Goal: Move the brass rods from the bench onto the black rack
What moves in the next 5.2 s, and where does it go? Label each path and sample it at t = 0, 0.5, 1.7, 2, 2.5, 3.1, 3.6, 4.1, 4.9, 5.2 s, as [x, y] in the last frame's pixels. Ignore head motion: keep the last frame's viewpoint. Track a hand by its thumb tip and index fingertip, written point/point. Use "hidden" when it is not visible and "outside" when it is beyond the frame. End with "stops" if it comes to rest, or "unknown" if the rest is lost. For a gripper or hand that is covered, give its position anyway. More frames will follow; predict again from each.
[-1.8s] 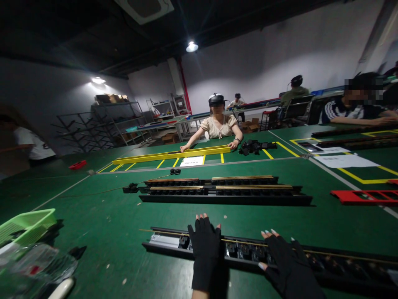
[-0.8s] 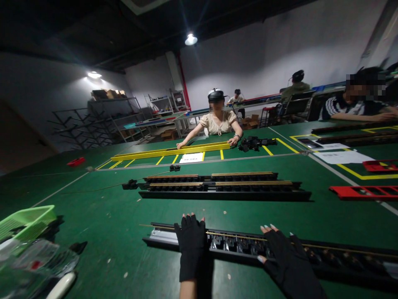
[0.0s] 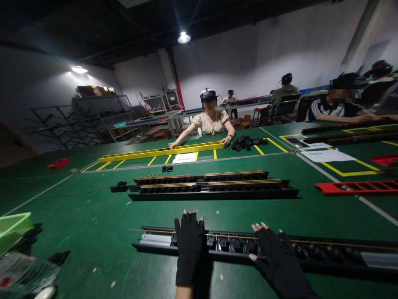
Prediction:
left hand: [197, 227]/[201, 219] [207, 224]/[206, 217] [227, 228]/[223, 218] [235, 231]/[230, 221] [240, 230]/[233, 218] [253, 235]/[241, 219] [264, 242]/[251, 221] [272, 250]/[258, 224] [271, 250]/[254, 225] [268, 248]/[254, 225]
right hand: [252, 253]/[254, 229] [252, 253]/[255, 229] [251, 250]/[253, 227] [251, 253]/[253, 228] [250, 252]/[253, 227] [260, 247]/[253, 228] [263, 246]/[251, 229] [259, 244]/[247, 223] [269, 246]/[264, 227] [275, 245]/[271, 224]

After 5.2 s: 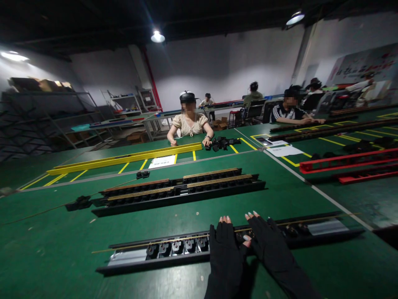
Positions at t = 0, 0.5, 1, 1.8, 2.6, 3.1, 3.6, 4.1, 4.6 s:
right hand: [248, 235]/[245, 217] [257, 231]/[255, 213] [266, 227]/[264, 213] [286, 225]/[279, 214] [297, 226]/[289, 218] [304, 225]/[292, 216] [295, 227]/[283, 216] [275, 224]/[271, 211] [261, 230]/[259, 212]

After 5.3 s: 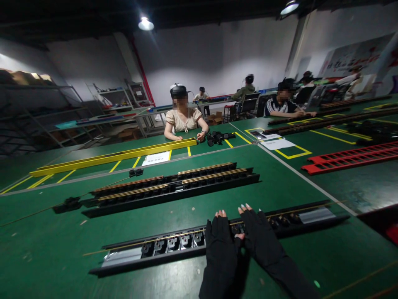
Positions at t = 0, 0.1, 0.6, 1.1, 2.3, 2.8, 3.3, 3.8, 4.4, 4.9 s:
left hand: [235, 233]/[224, 215] [235, 232]/[224, 215] [234, 229]/[223, 213] [230, 227]/[221, 211] [202, 226]/[200, 214] [181, 233]/[190, 221] [171, 234]/[180, 221] [159, 236]/[168, 222] [146, 239]/[154, 225] [155, 234]/[159, 224]
right hand: [241, 232]/[240, 212] [240, 232]/[239, 212] [238, 231]/[226, 214] [232, 234]/[219, 221] [220, 242]/[222, 220] stops

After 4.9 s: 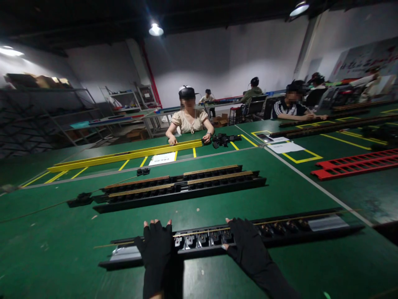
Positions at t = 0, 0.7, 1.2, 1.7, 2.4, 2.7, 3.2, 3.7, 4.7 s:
left hand: [161, 232]/[165, 222] [178, 226]/[177, 218] [187, 224]/[185, 214] [198, 226]/[197, 216] [212, 229]/[206, 215] [219, 227]/[212, 213] [232, 229]/[222, 213] [243, 232]/[231, 213] [246, 274]/[250, 256]
right hand: [226, 243]/[228, 222] [226, 242]/[227, 221] [225, 243]/[227, 219] [226, 242]/[228, 220] [225, 244]/[228, 222] [228, 241]/[228, 223] [237, 236]/[228, 221] unknown

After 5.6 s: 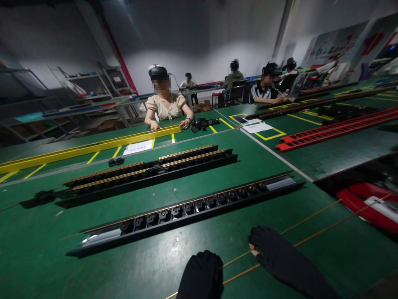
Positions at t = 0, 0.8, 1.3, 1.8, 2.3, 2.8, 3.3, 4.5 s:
thin brass rod: [255, 248] [209, 213] [203, 203] [202, 201] [201, 200] [200, 200] [204, 201] [205, 200]
left hand: [209, 266]/[215, 270] [194, 227]/[195, 217] [189, 215]/[185, 208] [184, 216]/[183, 206] [184, 215]/[183, 205] [182, 218]/[183, 204] [177, 217]/[182, 203] [189, 194]/[191, 194]
right hand: [259, 250]/[252, 250] [240, 209]/[230, 208] [226, 201]/[217, 195] [221, 197]/[216, 198] [222, 199]/[215, 197] [221, 202]/[215, 197] stops

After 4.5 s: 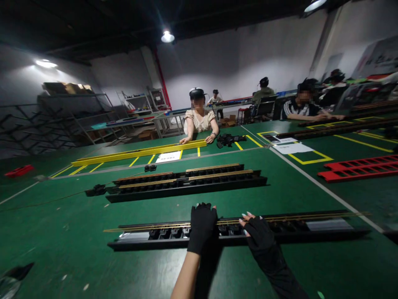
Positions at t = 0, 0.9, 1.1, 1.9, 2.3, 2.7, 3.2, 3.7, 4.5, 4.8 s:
thin brass rod: [229, 223] [216, 222] [216, 221] [219, 222] [220, 223] [220, 223] [220, 223] stops
right hand: [249, 231]/[239, 222] [214, 228]/[211, 206] [211, 232]/[211, 203] [226, 216]/[226, 198] [234, 209]/[235, 192] [244, 204]/[242, 189] [255, 204]/[246, 193] [269, 206]/[251, 200] [277, 204]/[260, 198] [284, 205]/[269, 199]

